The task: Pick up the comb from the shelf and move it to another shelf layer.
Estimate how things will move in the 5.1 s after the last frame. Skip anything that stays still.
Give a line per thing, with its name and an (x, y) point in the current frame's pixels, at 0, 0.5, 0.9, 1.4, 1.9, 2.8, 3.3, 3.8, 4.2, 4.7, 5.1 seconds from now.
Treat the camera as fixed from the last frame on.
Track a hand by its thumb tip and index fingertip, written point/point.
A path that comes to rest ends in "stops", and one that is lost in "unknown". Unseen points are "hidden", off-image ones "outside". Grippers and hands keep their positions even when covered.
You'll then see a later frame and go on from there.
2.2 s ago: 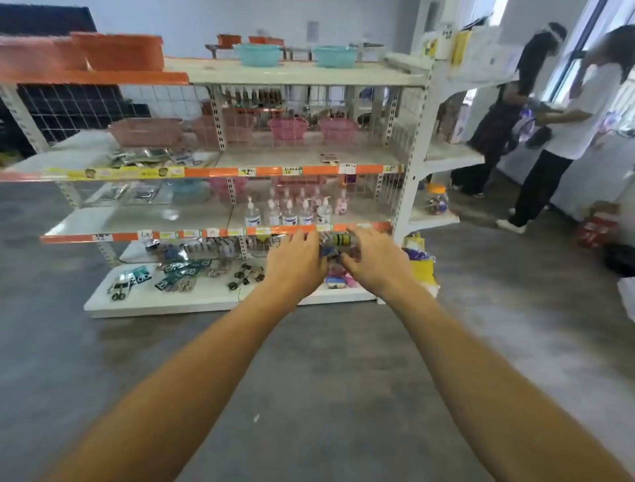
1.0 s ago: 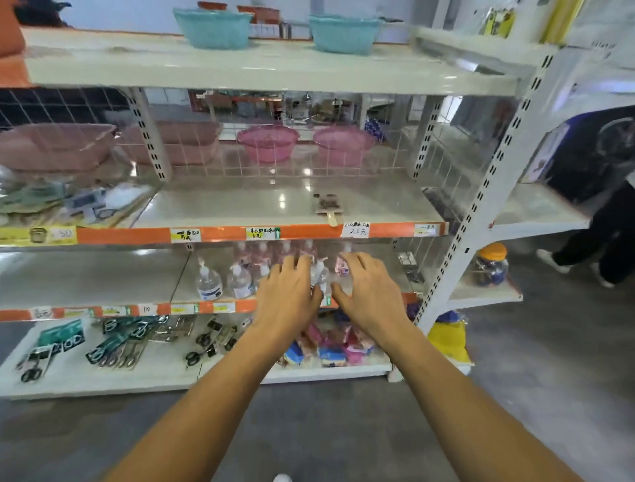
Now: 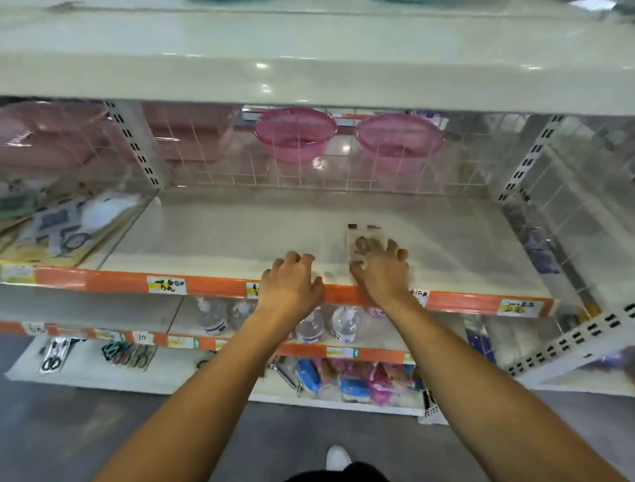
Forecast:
cream square paddle comb in packet: (365, 246) (340, 238) (236, 247) (73, 313) outside outside outside outside outside outside outside
left hand: (319, 275)/(310, 255) (294, 254)/(285, 237) (184, 285)/(173, 273) (9, 388)/outside outside outside outside outside outside outside outside
right hand: (352, 263)/(372, 245) (327, 256)/(346, 241) (230, 272)/(247, 245) (68, 352)/(79, 303) outside outside outside outside outside outside outside

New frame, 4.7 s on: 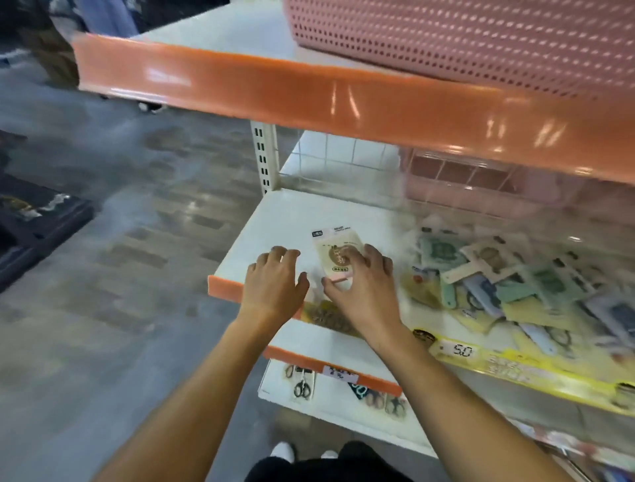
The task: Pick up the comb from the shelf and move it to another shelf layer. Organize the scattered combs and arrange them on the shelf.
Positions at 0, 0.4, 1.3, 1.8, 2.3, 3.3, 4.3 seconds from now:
cream square paddle comb in packet: (339, 253) (329, 250) (309, 239) stops
left hand: (303, 270)/(295, 250) (293, 267)/(289, 251) (275, 247)/(271, 233) (362, 255)/(361, 234) (477, 300)/(472, 277) (516, 286)/(503, 266) (517, 291)/(502, 280)
right hand: (325, 279)/(343, 253) (309, 272)/(331, 250) (295, 248)/(309, 237) (376, 256)/(392, 245) (503, 306)/(522, 294) (539, 290)/(552, 281) (525, 293)/(557, 295)

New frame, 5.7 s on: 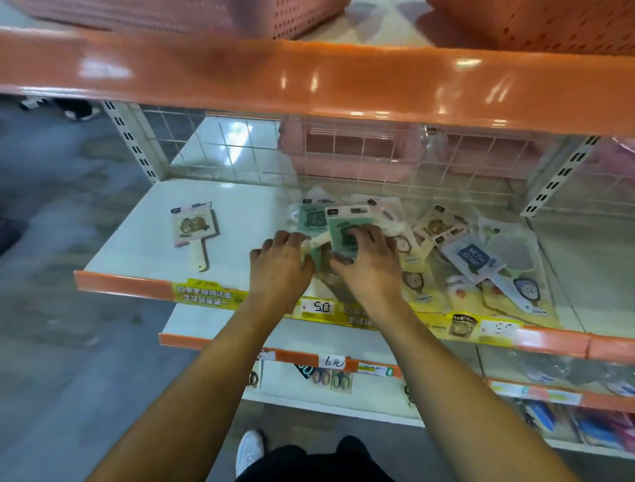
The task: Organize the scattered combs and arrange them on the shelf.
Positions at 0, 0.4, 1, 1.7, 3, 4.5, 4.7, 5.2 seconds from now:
green square paddle comb in packet: (349, 231) (248, 226) (211, 215) (218, 219) stops
blue square paddle comb in packet: (473, 257) (473, 257) (473, 257) (473, 257) (473, 257) (468, 255) (464, 255) (456, 248)
left hand: (309, 254)/(300, 238) (200, 248)/(194, 232) (160, 236)/(157, 223) (161, 237)/(158, 224) (354, 260)/(348, 243) (437, 258)/(431, 237) (432, 257)/(427, 235) (418, 261)/(411, 239)
right hand: (331, 256)/(353, 236) (227, 244)/(248, 224) (186, 230)/(210, 212) (187, 237)/(219, 214) (387, 257)/(399, 246) (456, 265)/(483, 241) (455, 270)/(475, 244) (448, 265)/(464, 239)

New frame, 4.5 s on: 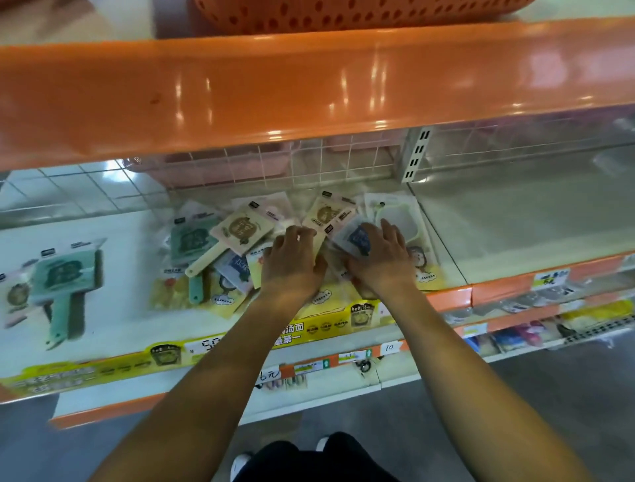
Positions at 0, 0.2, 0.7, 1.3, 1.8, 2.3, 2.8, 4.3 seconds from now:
blue square paddle comb in packet: (357, 238) (353, 238) (341, 235) (177, 250) (34, 282) outside outside outside
left hand: (322, 254)/(313, 231) (316, 253)/(309, 230) (303, 263)/(292, 241) (139, 301)/(122, 280) outside outside outside (159, 312)/(161, 283)
right hand: (345, 252)/(365, 221) (345, 258)/(360, 225) (335, 256)/(346, 224) (167, 280)/(182, 241) (22, 308)/(51, 265) outside outside (182, 302)/(205, 277)

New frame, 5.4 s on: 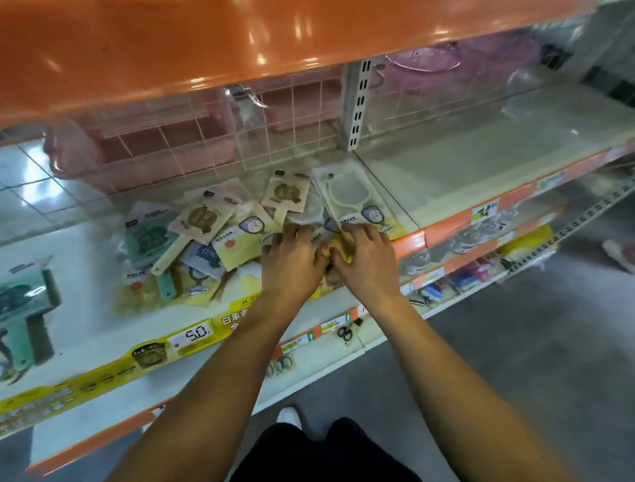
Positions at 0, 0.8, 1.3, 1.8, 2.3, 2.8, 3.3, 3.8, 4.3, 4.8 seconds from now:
oval comb in white and yellow packet: (356, 201) (350, 197) (350, 197) (347, 195) (348, 194) (353, 192) (406, 170) (428, 167) stops
left hand: (318, 250)/(307, 232) (322, 216)/(310, 199) (330, 217)/(313, 202) (330, 211)/(315, 198) (322, 206)/(309, 192) (330, 204)/(318, 187) (393, 181)/(380, 166) (430, 176)/(415, 163) (430, 173)/(415, 162) (425, 174)/(411, 162)
right hand: (333, 248)/(342, 231) (333, 215)/(352, 185) (341, 218)/(345, 190) (344, 211)/(348, 193) (347, 211)/(348, 188) (353, 207)/(356, 195) (407, 182)/(412, 170) (432, 176)/(434, 164) stops

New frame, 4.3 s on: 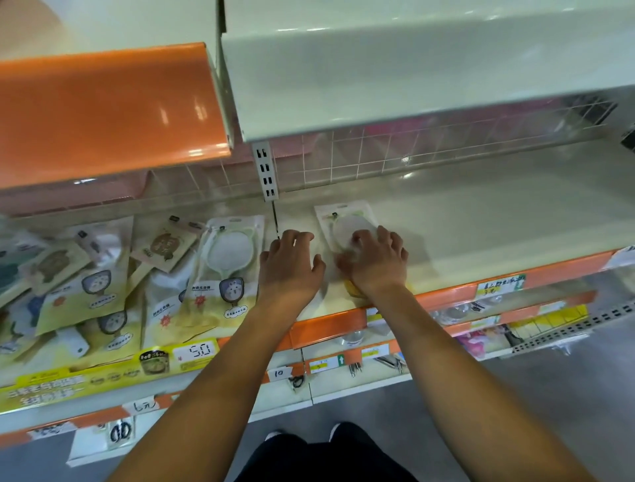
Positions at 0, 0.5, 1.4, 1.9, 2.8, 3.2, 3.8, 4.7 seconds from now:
oval comb in white and yellow packet: (353, 238) (353, 239) (324, 244) (336, 255) stops
oval comb in white and yellow packet: (227, 269) (227, 269) (227, 269) (227, 269) (223, 259) (227, 257) (218, 260) (289, 245)
left hand: (317, 254)/(309, 235) (312, 254)/(304, 235) (287, 267)/(275, 249) (235, 291)/(223, 275) (150, 294)/(143, 273) (150, 288)/(145, 267) (153, 288)/(151, 270) (234, 262)/(232, 244)
right hand: (338, 254)/(357, 238) (335, 258)/(353, 239) (306, 270)/(314, 242) (254, 265)/(266, 230) (180, 288)/(208, 257) (179, 284)/(207, 254) (190, 281)/(198, 261) (267, 260)/(276, 238)

